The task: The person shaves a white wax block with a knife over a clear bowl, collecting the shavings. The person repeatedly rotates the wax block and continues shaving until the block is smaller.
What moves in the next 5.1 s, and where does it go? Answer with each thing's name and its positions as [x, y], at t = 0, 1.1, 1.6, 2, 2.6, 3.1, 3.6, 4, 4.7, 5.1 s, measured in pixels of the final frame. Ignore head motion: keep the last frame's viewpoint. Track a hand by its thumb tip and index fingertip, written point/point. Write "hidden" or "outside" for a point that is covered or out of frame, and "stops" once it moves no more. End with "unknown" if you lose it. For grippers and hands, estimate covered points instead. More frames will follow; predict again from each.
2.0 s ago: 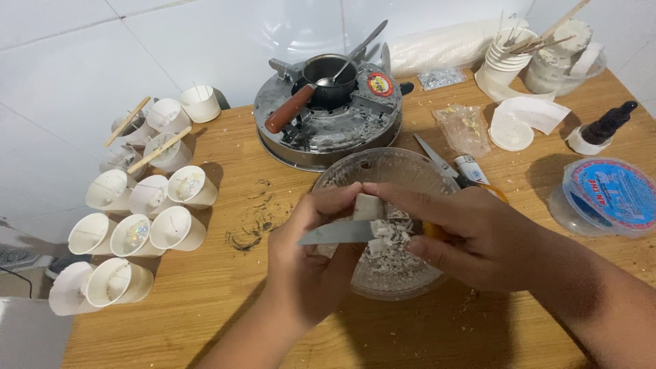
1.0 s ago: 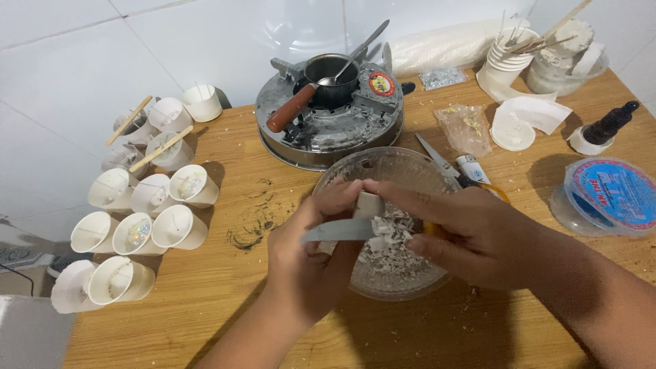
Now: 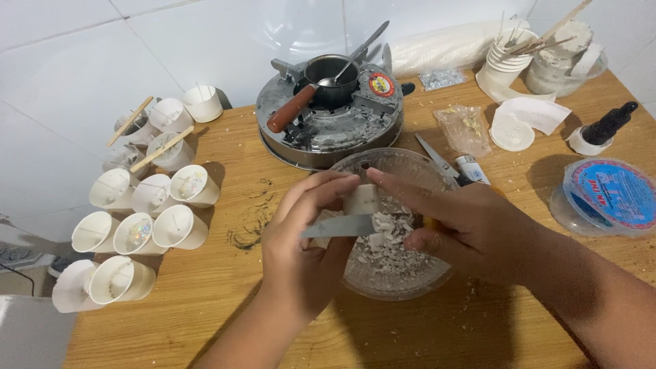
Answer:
white wax block: [361, 204] [364, 209] [365, 216] [363, 211] [365, 216] [346, 188] [330, 182] stops
knife with yellow handle: [398, 223] [399, 228] [401, 210] [398, 231] [399, 216] [405, 185] [409, 196] [423, 201] [425, 202] [433, 201]
left hand: [356, 215]/[351, 183] [357, 215]/[355, 187] [362, 218]/[359, 196] [355, 215]/[357, 190] [363, 220]/[359, 193] [347, 203]/[339, 173] [322, 201]/[320, 162] [330, 196]/[321, 163] [334, 194]/[320, 163] [337, 196]/[324, 164]
right hand: [409, 239]/[381, 175] [412, 240]/[377, 180] [414, 225]/[378, 186] [414, 241]/[376, 180] [413, 232]/[380, 188] [406, 223]/[401, 147] [430, 182]/[408, 145] [418, 192]/[423, 157] [420, 207]/[422, 160] [407, 213]/[436, 175]

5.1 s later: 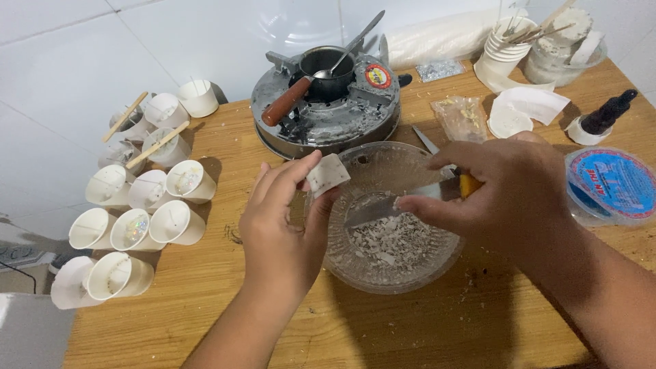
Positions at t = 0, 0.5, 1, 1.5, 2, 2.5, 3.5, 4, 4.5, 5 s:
white wax block: [327, 175] [311, 180] [307, 180] [316, 179] [345, 186] [347, 191] [342, 200] [351, 190] [353, 189] [361, 194]
knife with yellow handle: [430, 194] [398, 173] [398, 170] [391, 159] [398, 211] [384, 220] [386, 217] [393, 208] [392, 214] [393, 216]
left hand: [333, 189]/[318, 157] [312, 182]/[313, 161] [311, 182]/[304, 158] [289, 186]/[308, 152] [359, 215]/[332, 162] [357, 219]/[331, 169] [360, 222]/[315, 205] [365, 215]/[338, 170] [352, 209]/[340, 165] [349, 210]/[352, 170]
right hand: [404, 206]/[433, 167] [418, 181]/[385, 150] [421, 183]/[388, 149] [423, 179]/[392, 144] [416, 224]/[385, 163] [411, 229]/[369, 191] [407, 230]/[367, 190] [412, 220]/[376, 167] [407, 227]/[373, 170] [407, 228]/[375, 164]

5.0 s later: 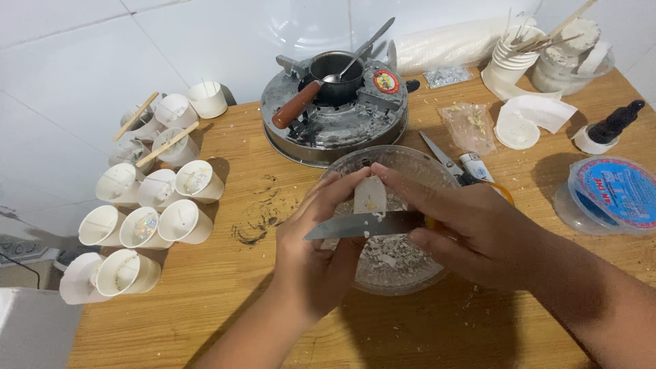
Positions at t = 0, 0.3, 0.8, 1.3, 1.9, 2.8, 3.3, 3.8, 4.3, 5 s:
knife with yellow handle: [402, 221] [404, 218] [405, 222] [404, 216] [404, 217] [405, 207] [403, 212] [405, 197] [403, 208] [408, 194]
left hand: [358, 214]/[362, 175] [368, 218]/[373, 196] [363, 218]/[363, 177] [370, 222]/[365, 180] [366, 221]/[363, 180] [367, 223]/[367, 176] [362, 219]/[366, 180] [363, 216]/[364, 180] [364, 218]/[363, 181] [370, 224]/[372, 190]
right hand: [416, 234]/[385, 169] [419, 231]/[385, 170] [418, 233]/[382, 168] [419, 228]/[384, 172] [420, 229]/[382, 170] [421, 219]/[385, 171] [420, 222]/[386, 171] [414, 212]/[377, 169] [416, 221]/[382, 168] [422, 208]/[385, 176]

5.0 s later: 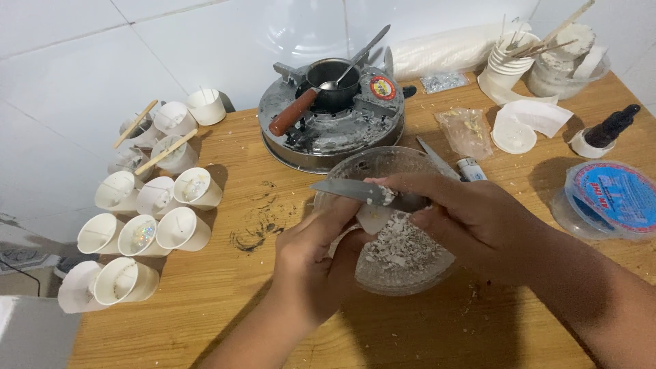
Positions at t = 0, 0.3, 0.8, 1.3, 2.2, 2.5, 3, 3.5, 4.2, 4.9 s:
white wax block: [373, 213] [374, 204] [377, 215] [377, 216] [252, 191] [234, 193] [223, 189] [237, 185] [254, 182] [264, 181]
knife with yellow handle: [404, 201] [398, 223] [405, 202] [406, 203] [396, 198] [401, 192] [397, 204] [402, 205] [400, 197] [407, 180]
left hand: [366, 230]/[367, 197] [358, 222]/[358, 185] [369, 230]/[370, 192] [369, 232]/[368, 209] [233, 214]/[219, 185] [218, 219]/[204, 192] [204, 212]/[191, 187] [215, 205]/[204, 182] [234, 200]/[224, 178] [244, 196]/[233, 176]
right hand: [418, 214]/[381, 183] [412, 232]/[375, 175] [417, 218]/[382, 183] [420, 218]/[382, 183] [429, 214]/[412, 211] [431, 212]/[425, 190] [426, 213]/[397, 208] [410, 226]/[390, 166] [404, 207]/[385, 180] [454, 193]/[376, 195]

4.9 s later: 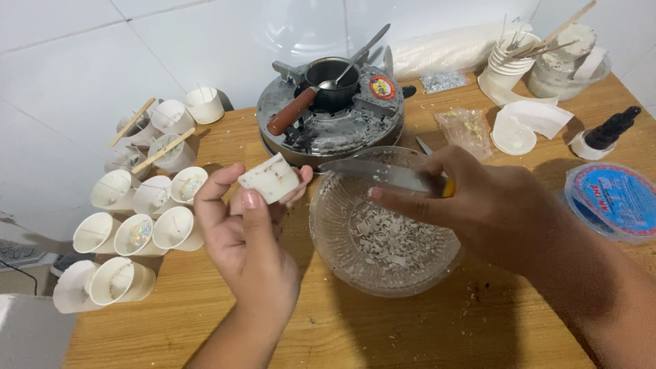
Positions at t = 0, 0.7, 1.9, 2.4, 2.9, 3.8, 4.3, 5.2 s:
white wax block: [270, 179] [289, 173] [365, 210] [369, 215] [380, 229] [367, 210] [361, 207] [361, 207]
knife with yellow handle: [413, 179] [421, 166] [406, 233] [402, 234] [409, 214] [399, 221] [395, 229] [389, 220]
left hand: [250, 195]/[238, 174] [285, 199]/[246, 167] [353, 214]/[369, 188] [365, 218]/[379, 190] [369, 233]/[378, 216] [358, 223]/[365, 193] [358, 209]/[357, 188] [350, 220]/[355, 186]
right hand: [460, 193]/[382, 194] [419, 198]/[438, 205] [419, 246]/[392, 174] [414, 245]/[378, 187] [428, 227]/[387, 195] [413, 233]/[381, 188] [405, 238]/[373, 180] [403, 236]/[377, 184]

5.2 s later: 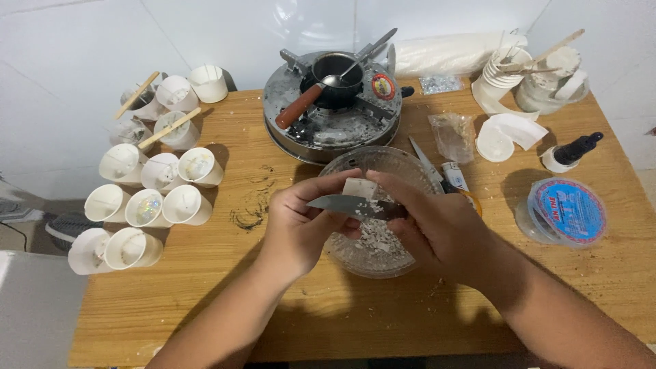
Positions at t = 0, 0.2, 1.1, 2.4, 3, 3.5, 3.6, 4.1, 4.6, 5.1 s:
white wax block: [359, 194] [359, 193] [358, 194] [331, 163] [318, 158] [303, 191] [347, 236] hidden hidden hidden
knife with yellow handle: [384, 209] [385, 208] [385, 213] [392, 184] [406, 195] [400, 196] [402, 194] [402, 211] [413, 215] [457, 225]
left hand: [348, 205]/[355, 174] [345, 206]/[352, 174] [347, 199]/[356, 175] [328, 179]/[315, 151] [318, 168]/[305, 144] [303, 207]/[294, 184] [316, 236]/[346, 249] [395, 240]/[427, 204] [393, 243]/[413, 204] [385, 247]/[405, 200]
right hand: [396, 224]/[376, 175] [397, 220]/[375, 173] [394, 224]/[373, 175] [397, 200]/[385, 160] [417, 216]/[420, 193] [415, 211]/[414, 210] [425, 217]/[420, 196] [420, 228]/[425, 210] [430, 239]/[452, 214] [477, 246]/[512, 222]

